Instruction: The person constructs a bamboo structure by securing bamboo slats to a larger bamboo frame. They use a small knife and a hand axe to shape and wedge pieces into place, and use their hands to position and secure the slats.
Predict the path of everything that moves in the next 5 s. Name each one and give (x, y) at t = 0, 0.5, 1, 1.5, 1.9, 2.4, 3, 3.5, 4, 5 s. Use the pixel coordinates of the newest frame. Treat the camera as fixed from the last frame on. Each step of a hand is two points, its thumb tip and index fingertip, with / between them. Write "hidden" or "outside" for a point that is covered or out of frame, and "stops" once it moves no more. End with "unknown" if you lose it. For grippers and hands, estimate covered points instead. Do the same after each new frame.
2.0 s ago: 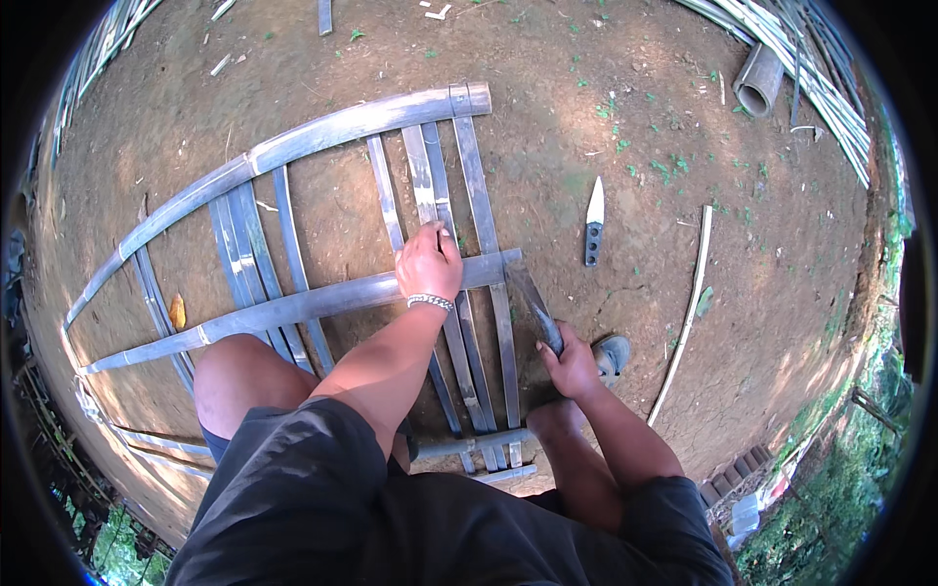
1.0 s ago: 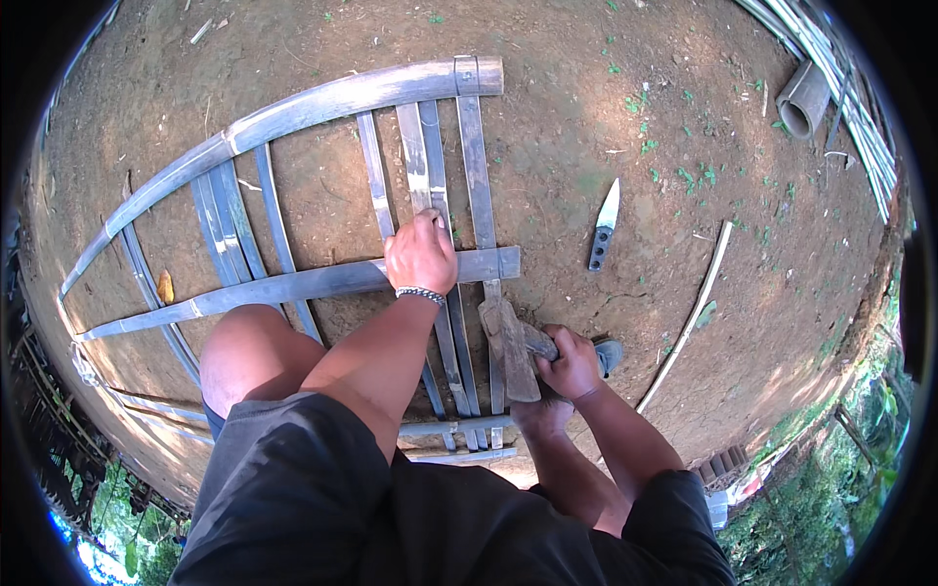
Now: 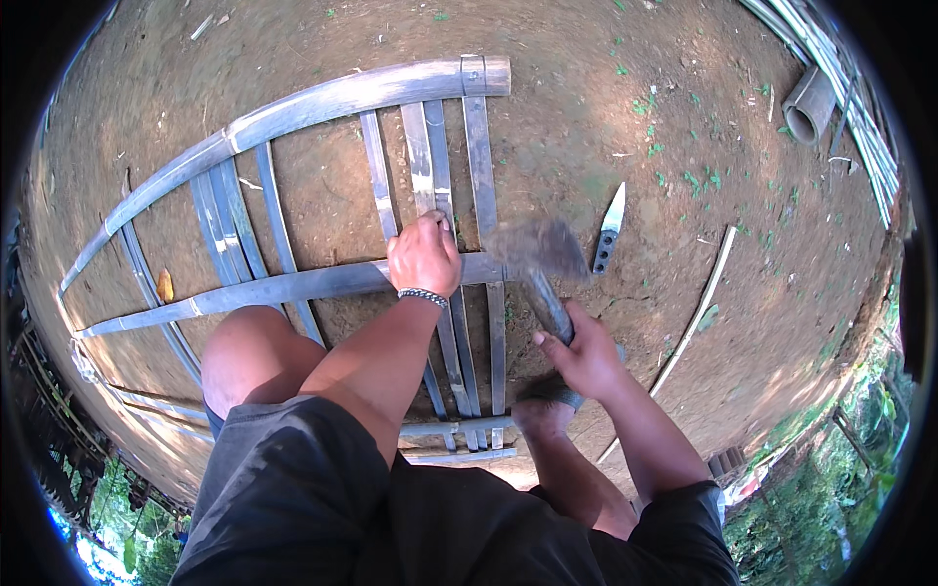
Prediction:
hand axe: (544, 278) (519, 255) (519, 229) (581, 288) (586, 276) stops
left hand: (443, 225)/(439, 218) (445, 227)/(441, 215) (444, 227)/(440, 216) (446, 224)/(442, 215) (444, 221)/(440, 213) (445, 222)/(439, 214) (446, 221)/(440, 213) (451, 226)/(437, 206) (449, 236)/(432, 204) (450, 238)/(426, 203)
right hand: (538, 341)/(552, 319) (568, 296)/(572, 267) (561, 294)/(570, 269) (576, 334)/(594, 301) (579, 315)/(606, 290) (498, 275)/(501, 270) (554, 231)/(553, 238) (569, 206)/(578, 195) (444, 236)/(445, 234) (444, 240)/(440, 241)

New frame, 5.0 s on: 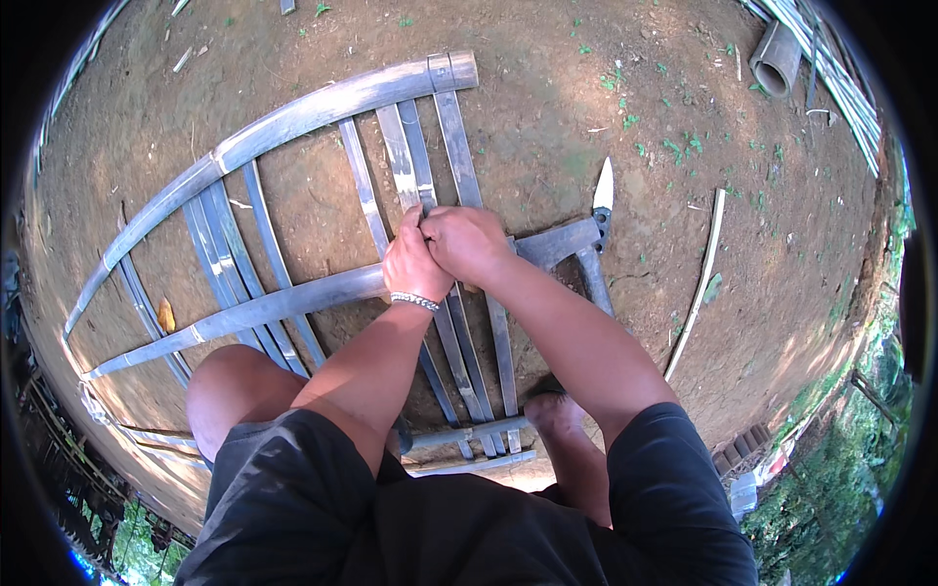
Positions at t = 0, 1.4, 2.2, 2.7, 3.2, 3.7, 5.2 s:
hand axe: (579, 258) (579, 258) (579, 258) (579, 258) (579, 258) (579, 258) (510, 329)
left hand: (440, 238)/(412, 205) (443, 236)/(428, 213) (474, 273)/(468, 256) (470, 273)/(476, 253) (472, 272)/(478, 252) (477, 275)/(478, 253) (460, 257)/(453, 257)
right hand: (433, 239)/(430, 241) (448, 241)/(453, 237) (492, 276)/(501, 277) (485, 271)/(499, 274) (484, 261)/(491, 266) (503, 276)/(515, 251) (510, 333)/(514, 305)

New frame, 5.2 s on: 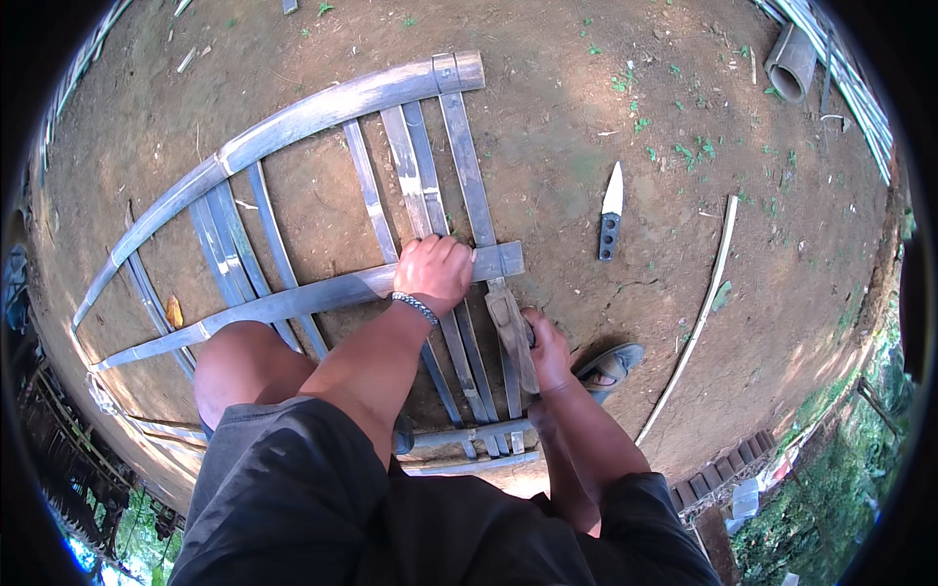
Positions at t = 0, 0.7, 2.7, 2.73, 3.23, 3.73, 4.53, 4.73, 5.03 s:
hand axe: (514, 331) (506, 300) (526, 263) (527, 265) (539, 288) (518, 286) (532, 295) (570, 311) (547, 311)
right hand: (515, 335)/(519, 307) (521, 338)/(524, 299) (544, 306)/(547, 269) (542, 308)/(546, 270) (536, 311)/(537, 270) (541, 317)/(543, 279) (541, 314)/(545, 281) (545, 315)/(549, 280) (542, 326)/(546, 289)

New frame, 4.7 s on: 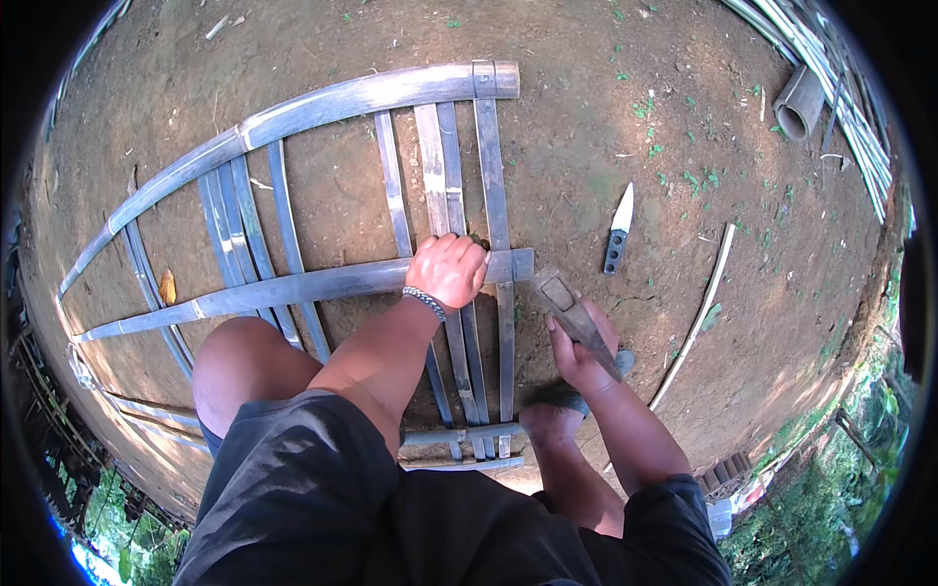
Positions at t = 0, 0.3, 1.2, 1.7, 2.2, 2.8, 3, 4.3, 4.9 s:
hand axe: (576, 321) (555, 319) (580, 253) (580, 253) (580, 253) (580, 253) (580, 253) (573, 261) (558, 298)
right hand: (550, 323)/(558, 290) (547, 333)/(556, 298) (512, 278)/(510, 258) (514, 275)/(518, 271) (506, 271)/(514, 284) (505, 273)/(514, 280) (504, 272)/(514, 278) (548, 303)/(580, 279) (540, 337)/(543, 314)

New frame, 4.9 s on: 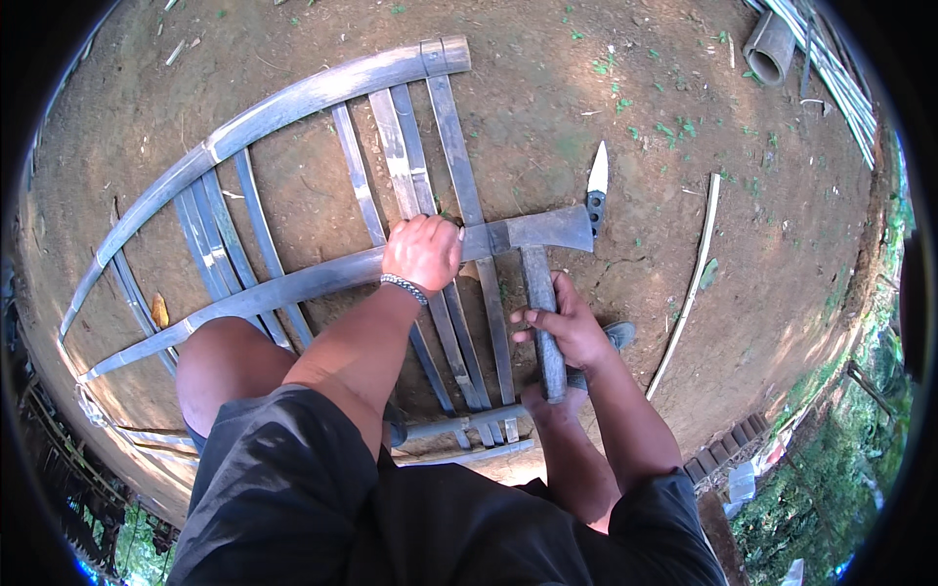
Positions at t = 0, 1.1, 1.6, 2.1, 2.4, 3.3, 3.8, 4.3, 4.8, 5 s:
hand axe: (541, 267) (538, 294) (533, 296) (513, 262) (521, 260) (524, 265) (548, 309) (506, 285) (512, 300) (530, 339)
right hand: (528, 310)/(530, 287) (528, 320)/(536, 286) (533, 319)/(536, 277) (540, 298)/(534, 249) (538, 296)/(537, 243) (531, 292)/(531, 248) (532, 316)/(533, 274) (533, 318)/(529, 282) (533, 322)/(520, 290) (530, 320)/(521, 294)

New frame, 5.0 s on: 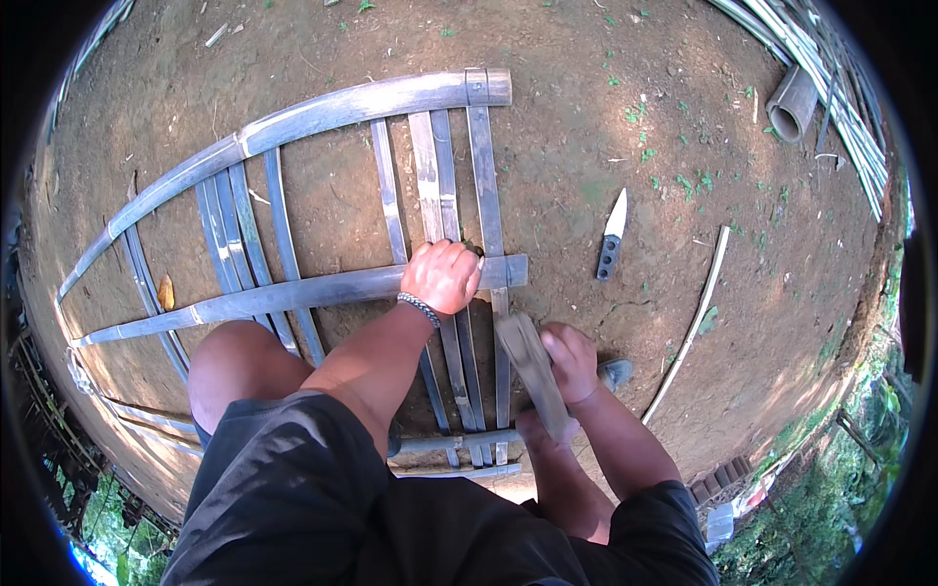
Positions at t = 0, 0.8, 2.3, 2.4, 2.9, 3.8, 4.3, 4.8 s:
hand axe: (535, 371) (533, 425) (514, 313) (520, 381) (519, 406) (515, 309) (513, 300) (513, 322)
right hand: (535, 352)/(531, 327) (528, 368)/(517, 348) (540, 340)/(525, 305) (532, 358)/(519, 337) (528, 360)/(513, 339) (539, 338)/(529, 298) stops

